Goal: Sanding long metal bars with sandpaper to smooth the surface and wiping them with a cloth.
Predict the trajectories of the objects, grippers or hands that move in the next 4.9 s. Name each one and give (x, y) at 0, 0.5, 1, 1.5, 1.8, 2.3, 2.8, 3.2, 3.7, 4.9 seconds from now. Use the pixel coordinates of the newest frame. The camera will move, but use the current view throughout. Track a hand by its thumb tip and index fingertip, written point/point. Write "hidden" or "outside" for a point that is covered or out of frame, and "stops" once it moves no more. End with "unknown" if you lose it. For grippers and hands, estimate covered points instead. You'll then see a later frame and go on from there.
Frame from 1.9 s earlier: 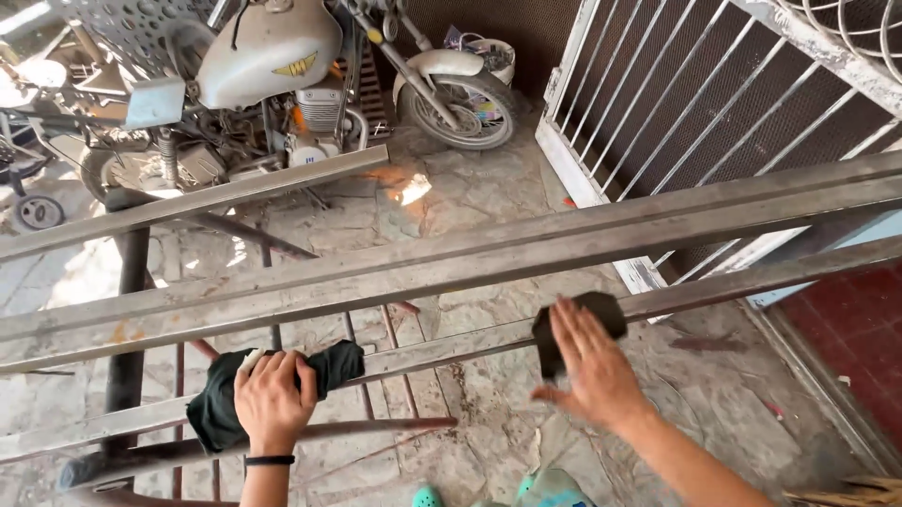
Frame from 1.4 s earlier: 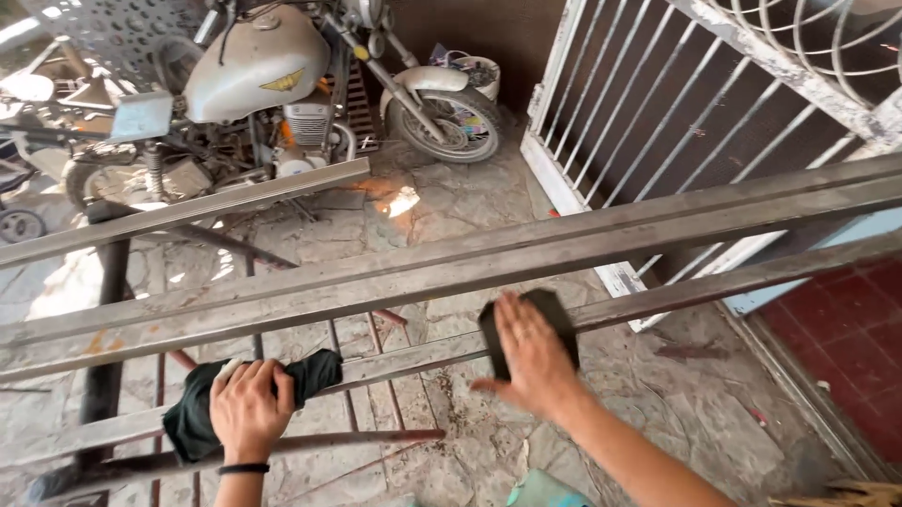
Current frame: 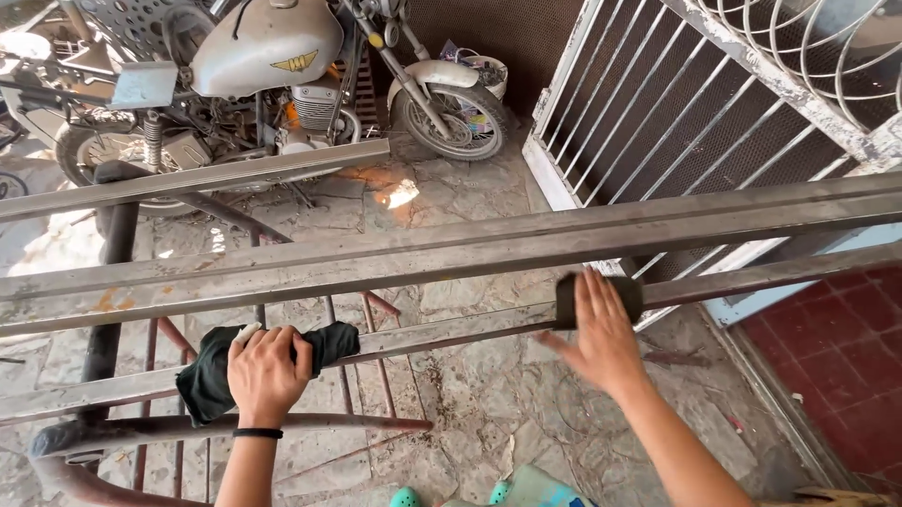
dark sandpaper sheet: (598, 300) (526, 307) (453, 331) (420, 325) (410, 337) (490, 317) (536, 309) (585, 306) (622, 296) (606, 301)
right hand: (533, 343)/(570, 275) (463, 336)/(518, 275) (395, 371)/(444, 297) (347, 366)/(404, 297) (343, 375)/(402, 306) (423, 337)/(475, 285) (473, 330)/(516, 279) (512, 333)/(562, 277) (553, 324)/(594, 268) (552, 336)/(587, 268)

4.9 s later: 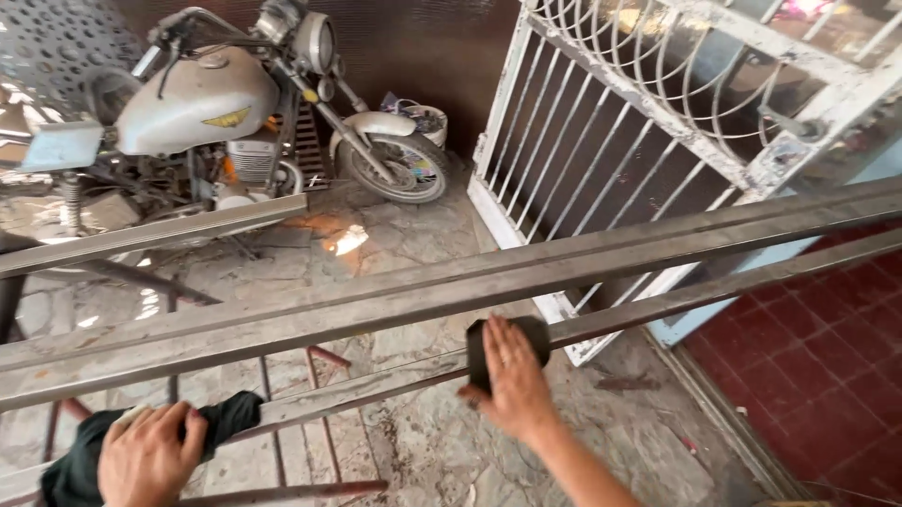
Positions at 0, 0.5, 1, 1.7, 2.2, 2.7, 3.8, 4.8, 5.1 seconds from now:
dark sandpaper sheet: (507, 349) (495, 355) (561, 332) (458, 357) (467, 356) (381, 384) (385, 375) (447, 369) (439, 357)
dark green cloth: (141, 444) (160, 425) (147, 436) (147, 445) (141, 451) (166, 427) (197, 421) (241, 413) (253, 410)
left hand: (190, 411)/(185, 433) (185, 409)/(188, 428) (191, 408)/(187, 431) (197, 410)/(189, 427) (199, 413)/(185, 432) (202, 409)/(188, 433) (242, 411)/(205, 433) unknown
right hand: (459, 389)/(487, 317) (443, 404)/(481, 324) (512, 357)/(550, 302) (403, 396)/(439, 328) (412, 365)/(459, 323) (327, 410)/(366, 353) (316, 406)/(376, 344) (383, 416)/(428, 343) (374, 405)/(420, 335)

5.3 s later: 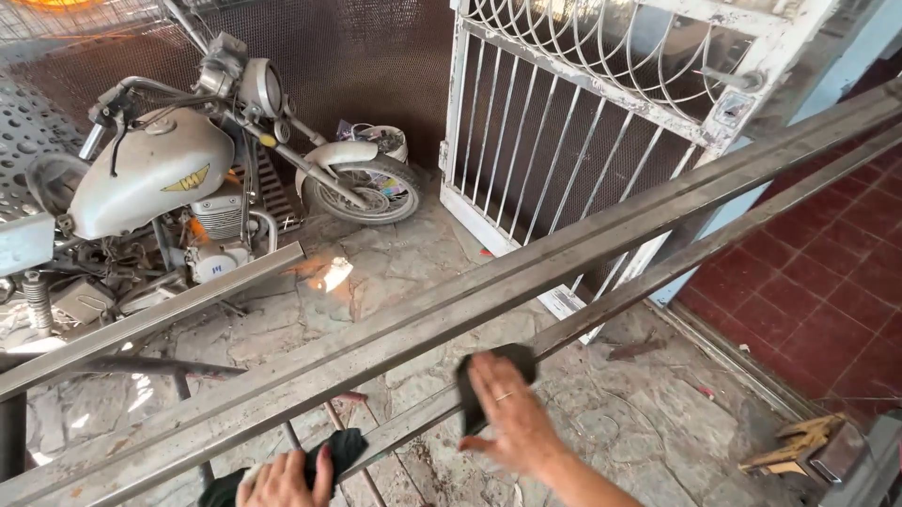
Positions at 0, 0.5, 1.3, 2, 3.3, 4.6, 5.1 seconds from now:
dark sandpaper sheet: (495, 379) (552, 339) (572, 335) (609, 307) (559, 332) (427, 406) (448, 386)
dark green cloth: (286, 473) (344, 438) (339, 458) (335, 456) (296, 498) outside outside
left hand: (325, 447)/(307, 474) (382, 410)/(364, 423) (377, 416)/(368, 439) (374, 419)/(366, 440) (329, 461)/(326, 470) (241, 491)/outside (235, 489)/outside
right hand: (455, 447)/(468, 367) (515, 396)/(528, 321) (543, 396)/(545, 319) (566, 336)/(586, 284) (521, 361)/(538, 312) (384, 452)/(404, 383) (396, 425)/(429, 353)

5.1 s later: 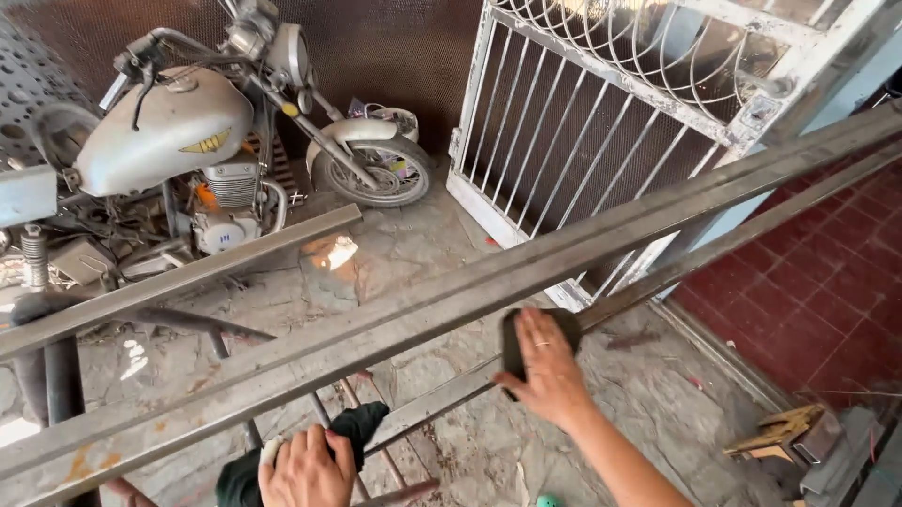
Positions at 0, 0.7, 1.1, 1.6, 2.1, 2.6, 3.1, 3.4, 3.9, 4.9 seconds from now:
dark sandpaper sheet: (538, 342) (534, 356) (554, 350) (589, 323) (587, 326) (616, 323) (643, 303) (662, 307) (639, 327) (622, 306)
dark green cloth: (299, 455) (375, 415) (418, 412) (448, 401) (454, 389) (465, 392) (466, 394) (467, 394) (472, 393) (455, 384)
left hand: (326, 433)/(326, 454) (403, 400)/(396, 415) (457, 373)/(452, 392) (483, 366)/(476, 381) (486, 358)/(481, 372) (492, 357)/(489, 370) (491, 358)/(483, 366) (495, 358)/(487, 370) (498, 357)/(492, 368) (497, 389)/(461, 358)
right hand: (489, 376)/(516, 312) (518, 387)/(512, 341) (521, 414)/(528, 336) (550, 373)/(564, 305) (553, 388)/(560, 309) (592, 392)/(594, 308) (607, 363)/(628, 282) (639, 379)/(644, 297) (616, 402)/(619, 312) (582, 374)/(606, 283)

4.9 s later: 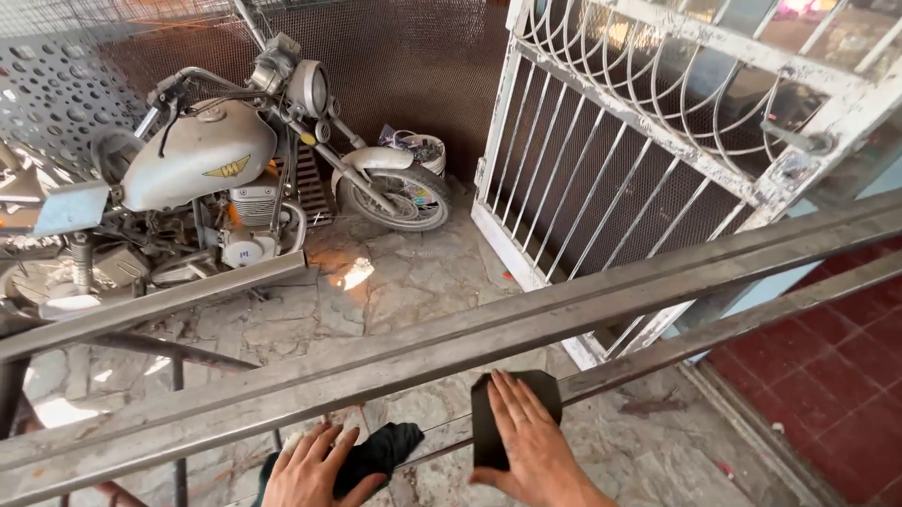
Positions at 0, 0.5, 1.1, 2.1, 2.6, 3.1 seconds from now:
dark sandpaper sheet: (514, 410) (547, 403) (550, 384) (622, 373) (649, 364) (656, 373)
dark green cloth: (338, 462) (396, 436) (449, 414) (441, 416) (492, 419) (494, 415)
right hand: (461, 482)/(488, 382) (493, 467)/(526, 376) (507, 419)/(529, 360) (577, 427)/(591, 351) (599, 419)/(618, 336) (634, 447)/(623, 351)

